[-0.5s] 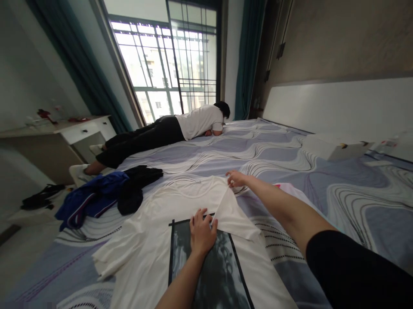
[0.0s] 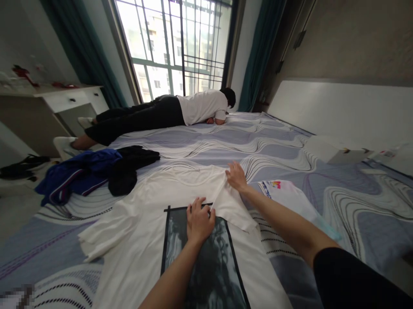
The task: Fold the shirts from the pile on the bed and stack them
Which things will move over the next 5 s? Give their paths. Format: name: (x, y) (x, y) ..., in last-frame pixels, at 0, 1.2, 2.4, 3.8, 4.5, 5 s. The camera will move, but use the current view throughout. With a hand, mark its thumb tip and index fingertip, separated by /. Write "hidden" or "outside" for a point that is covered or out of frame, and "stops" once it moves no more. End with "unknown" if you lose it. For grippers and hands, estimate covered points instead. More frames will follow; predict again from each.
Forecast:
white T-shirt with dark graphic print: (192, 240) (196, 255) (189, 275) (196, 295) (198, 299) (198, 287)
left hand: (212, 211)/(212, 213) (216, 215)/(219, 201) unknown
right hand: (225, 178)/(227, 171) (235, 207)/(235, 194) (176, 258)/(182, 231) (180, 209)/(184, 208) (168, 247)/(171, 230) (166, 249)/(170, 227)

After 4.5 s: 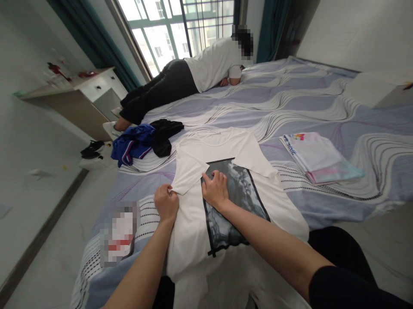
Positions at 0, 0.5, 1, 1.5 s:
white T-shirt with dark graphic print: (229, 210) (229, 205) (229, 196) (229, 200)
left hand: (170, 192)/(172, 189) (168, 187)/(172, 183) (195, 155)/(187, 149) (202, 167)/(190, 157)
right hand: (204, 183)/(204, 173) (203, 184)/(203, 172) (200, 184)/(202, 168) (231, 154)/(232, 145)

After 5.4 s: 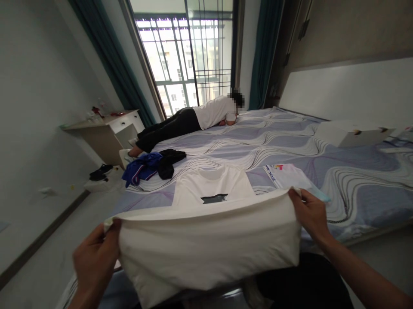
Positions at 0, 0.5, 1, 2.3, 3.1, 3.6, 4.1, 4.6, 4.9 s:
white T-shirt with dark graphic print: (212, 233) (216, 210) (214, 205) (215, 204) (213, 195) (214, 198) (213, 201) (215, 208) (214, 207)
left hand: (118, 223)/(118, 225) (167, 191)/(167, 195) unknown
right hand: (290, 190)/(287, 195) (256, 180)/(259, 185) (230, 164)/(232, 164) (253, 181)/(257, 183) (244, 161)/(246, 163) (248, 170)/(248, 168) (263, 207)/(266, 203) (270, 213)/(272, 205) (218, 232)/(217, 215)

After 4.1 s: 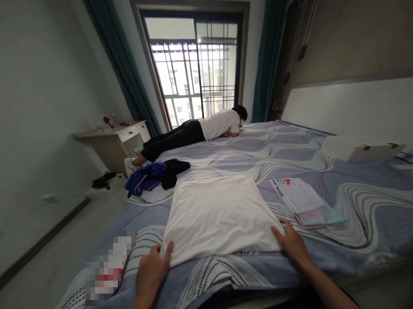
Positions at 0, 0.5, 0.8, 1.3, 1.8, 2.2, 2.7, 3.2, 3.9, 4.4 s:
white T-shirt with dark graphic print: (219, 219) (221, 228) (221, 226) (221, 230) (221, 230) (221, 229) (221, 228) (222, 232) (219, 229) (218, 229)
left hand: (170, 243)/(164, 250) (159, 259)/(156, 266) (217, 254)/(216, 234) (203, 307)/(208, 281) (184, 305)/(185, 303) (164, 270)/(157, 269) (161, 275)/(156, 291) (155, 273)/(146, 282) (215, 221)/(213, 209) (188, 192)/(186, 186)
right hand: (273, 227)/(276, 222) (281, 235)/(283, 226) (225, 256)/(222, 235) (255, 300)/(244, 269) (273, 292)/(273, 295) (280, 242)/(283, 236) (292, 246)/(297, 254) (295, 245)/(299, 246) (222, 224)/(224, 209) (233, 188)/(236, 181)

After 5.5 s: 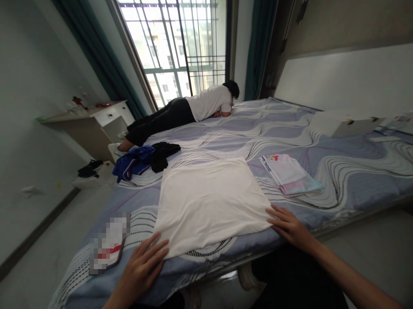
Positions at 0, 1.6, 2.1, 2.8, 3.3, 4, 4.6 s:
white T-shirt with dark graphic print: (208, 202) (210, 212) (208, 200) (208, 192) (208, 189) (210, 211) (208, 212)
left hand: (161, 259)/(170, 251) (138, 248)/(148, 238) (157, 201)/(158, 202) (163, 178)/(164, 182) (162, 199)/(161, 202) (178, 223)/(180, 215) (174, 194)/(173, 187)
right hand: (273, 228)/(266, 222) (281, 208)/(275, 207) (255, 180)/(252, 182) (243, 163)/(245, 167) (249, 179)/(253, 181) (239, 208)/(240, 195) (232, 182)/(234, 174)

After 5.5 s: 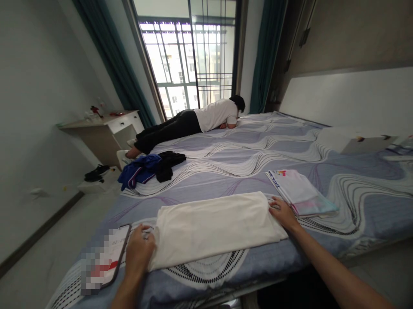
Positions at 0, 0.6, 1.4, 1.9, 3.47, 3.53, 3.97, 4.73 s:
left hand: (151, 231)/(151, 227) (190, 210)/(187, 200) (149, 245)/(149, 252) (191, 222)/(188, 209) unknown
right hand: (271, 207)/(269, 207) (231, 200)/(233, 191) (234, 206)/(236, 194) (219, 218)/(220, 205) (277, 219)/(279, 225) (276, 218)/(277, 225) (263, 222)/(265, 209) (166, 241)/(165, 231)

